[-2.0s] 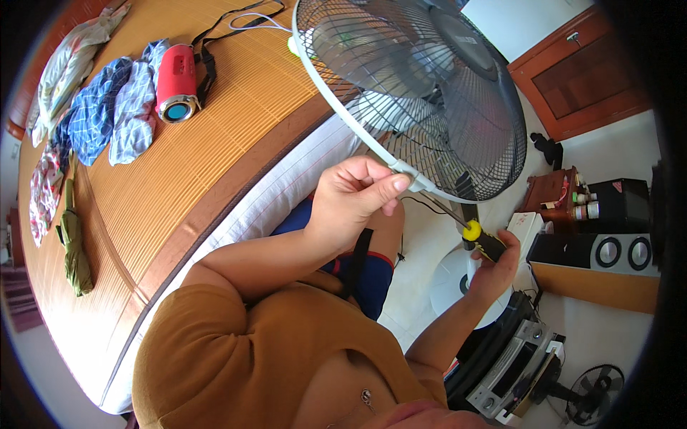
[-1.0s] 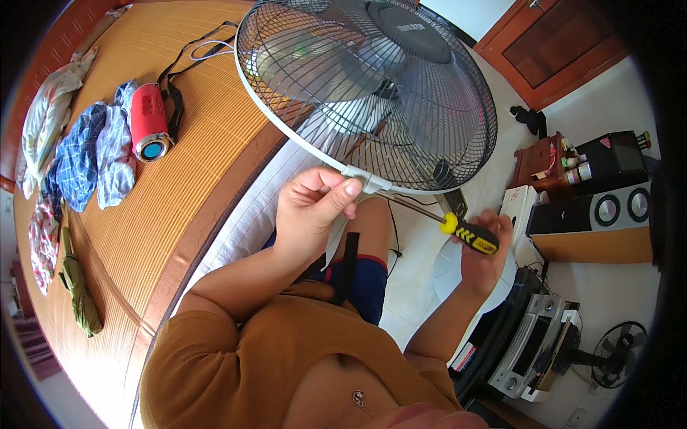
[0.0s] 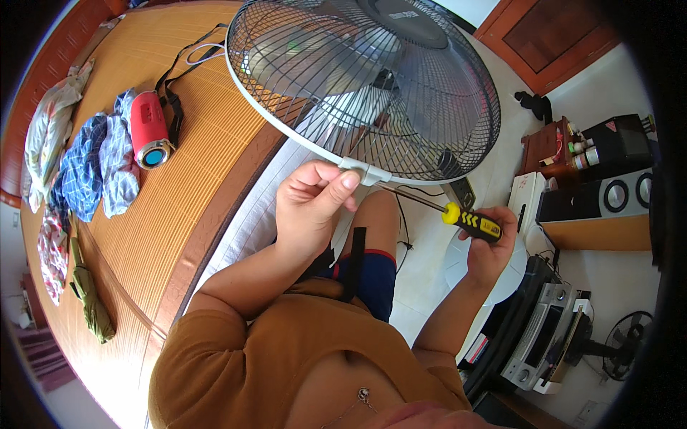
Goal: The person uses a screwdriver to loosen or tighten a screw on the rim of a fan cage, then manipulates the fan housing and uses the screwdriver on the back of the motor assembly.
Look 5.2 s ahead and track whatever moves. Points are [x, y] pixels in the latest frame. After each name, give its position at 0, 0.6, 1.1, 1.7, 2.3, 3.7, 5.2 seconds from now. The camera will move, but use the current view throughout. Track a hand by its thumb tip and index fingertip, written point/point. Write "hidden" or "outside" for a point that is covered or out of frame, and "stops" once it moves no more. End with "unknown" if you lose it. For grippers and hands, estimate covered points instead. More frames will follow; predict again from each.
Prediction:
yellow and black screwdriver: [453, 214] [445, 207] [447, 209] [458, 210] [460, 212] [461, 210] [472, 215]
pedestal fan with white-rimmed wire cage: [370, 86] [378, 83] [370, 87] [366, 86] [361, 88] [364, 86] [351, 87]
left hand: [348, 178]/[344, 186] [346, 178]/[341, 178] [345, 182]/[343, 177] [352, 183]/[354, 177] [351, 181]/[353, 176] [358, 179]/[354, 170] [378, 188]/[370, 197]
right hand: [480, 236]/[498, 205] [490, 222]/[483, 203] [488, 216]/[482, 198] [496, 226]/[489, 203] [495, 222]/[494, 204] [474, 237]/[497, 220] [492, 239]/[498, 210]

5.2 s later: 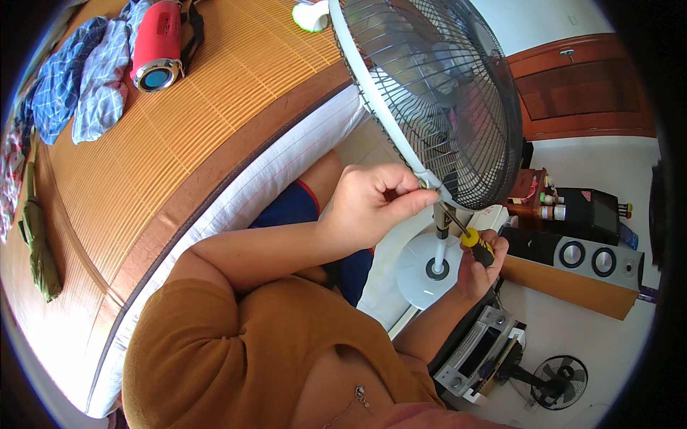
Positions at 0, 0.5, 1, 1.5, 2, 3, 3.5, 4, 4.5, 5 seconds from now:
yellow and black screwdriver: [470, 238] [469, 236] [472, 240] [472, 239] [471, 239] [452, 234] [447, 225] [447, 229] [452, 227] [437, 231]
pedestal fan with white-rimmed wire cage: [435, 94] [432, 91] [430, 90] [426, 87] [426, 92] [459, 119] [460, 123] [467, 123] [465, 117] [459, 115]
left hand: [424, 198]/[412, 203] [427, 199]/[415, 200] [430, 203]/[415, 195] [422, 203]/[420, 185] [418, 203]/[418, 189] [409, 180]/[405, 164] [387, 177]/[391, 158] [405, 182]/[403, 166] [385, 178]/[408, 173] [390, 178]/[401, 183]
right hand: [485, 265]/[491, 240] [479, 260]/[484, 234] [476, 266]/[487, 238] [472, 267]/[482, 240] [491, 263]/[478, 240] [480, 269]/[473, 241] [462, 259]/[482, 238] [461, 269]/[477, 244] [480, 256]/[485, 233] [459, 258]/[470, 236]

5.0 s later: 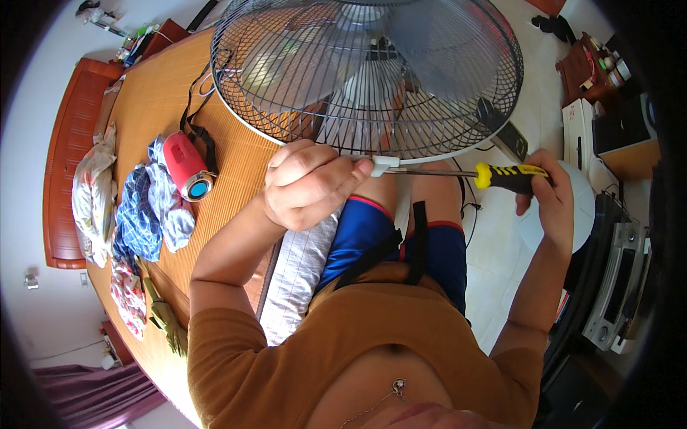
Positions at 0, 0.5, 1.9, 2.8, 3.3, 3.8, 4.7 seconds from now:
left hand: [360, 166]/[362, 166] [347, 172]/[360, 162] [351, 181]/[362, 170] [353, 174]/[362, 163] [352, 177]/[361, 164] [356, 179]/[365, 170] [350, 175]/[361, 161]
right hand: [521, 194]/[525, 160] [521, 190]/[526, 142] [529, 171]/[526, 140] [521, 190]/[528, 139] [527, 201]/[535, 159] [529, 210]/[541, 155] [516, 195]/[530, 165]

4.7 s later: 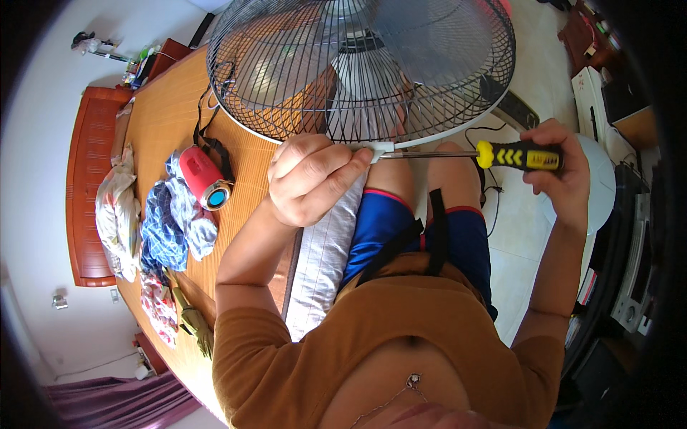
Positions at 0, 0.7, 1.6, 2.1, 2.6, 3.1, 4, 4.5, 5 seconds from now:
yellow and black screwdriver: [485, 154] [477, 166] [480, 169] [482, 163] [480, 163] [476, 171] [508, 162] [497, 157] [484, 162]
pedestal fan with white-rimmed wire cage: [361, 54] [369, 55] [370, 55] [370, 55] [370, 51] [367, 55] [338, 65] [339, 58] [346, 54]
left hand: [354, 167]/[361, 152] [352, 167]/[358, 153] [350, 165]/[360, 153] [348, 171]/[357, 158] [351, 162]/[360, 147] [356, 161]/[354, 147] [356, 155]/[355, 146] [356, 160]/[363, 145] [361, 154]/[362, 148]
right hand: [527, 171]/[539, 139] [519, 183]/[515, 144] [527, 181]/[526, 152] [521, 180]/[535, 150] [516, 196]/[524, 166] [519, 192]/[514, 160] [535, 186]/[546, 152] [530, 196]/[533, 140] [525, 172]/[524, 145]

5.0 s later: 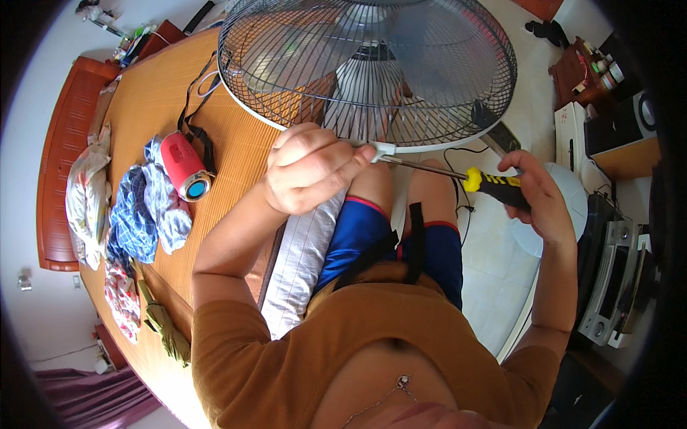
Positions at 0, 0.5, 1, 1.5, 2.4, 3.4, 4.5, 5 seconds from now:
yellow and black screwdriver: [473, 180] [484, 180] [484, 190] [470, 175] [475, 184] [477, 192] [473, 172] [483, 181]
left hand: [364, 160]/[370, 154] [360, 157]/[367, 151] [362, 160]/[367, 152] [358, 157]/[361, 152] [359, 159]/[362, 154] [355, 159]/[367, 145] [357, 146]/[360, 133] [358, 152]/[365, 139]
right hand: [511, 192]/[512, 169] [530, 192]/[533, 177] [518, 227]/[538, 191] [515, 193]/[511, 168] [507, 221]/[519, 178] [509, 213]/[522, 187] [515, 202]/[504, 161] [514, 212]/[525, 180]

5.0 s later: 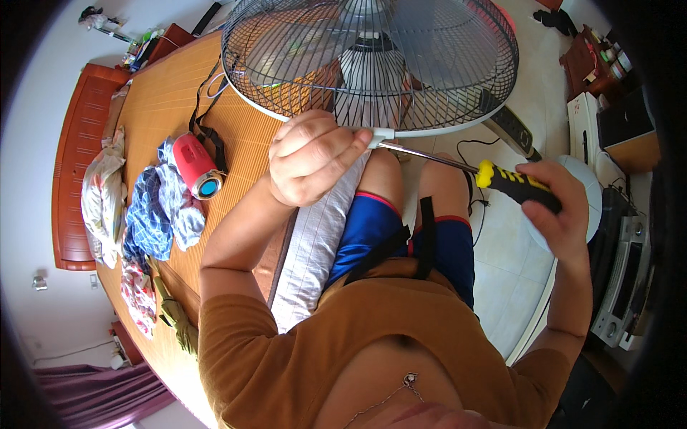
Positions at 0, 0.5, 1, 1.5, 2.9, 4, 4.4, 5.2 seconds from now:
yellow and black screwdriver: [485, 174] [479, 175] [482, 162] [474, 226] hidden hidden [212, 240] [212, 240]
pedestal fan with white-rimmed wire cage: [370, 51] [368, 49] [371, 48] [372, 46] [372, 46] [362, 41] [367, 44] [382, 74]
left hand: [358, 148]/[363, 135] [362, 146]/[367, 131] [363, 149]/[369, 136] [346, 205]/[345, 178] [181, 117]/[215, 98] [204, 81]/[229, 60] [210, 54]/[231, 40] [217, 39]/[231, 20]
right hand: [519, 205]/[528, 171] [510, 210]/[521, 176] [527, 185]/[516, 166] [497, 258]/[497, 222] [526, 148]/[533, 130] [516, 61]/[507, 50] [508, 45]/[491, 36] [527, 42]/[513, 38]

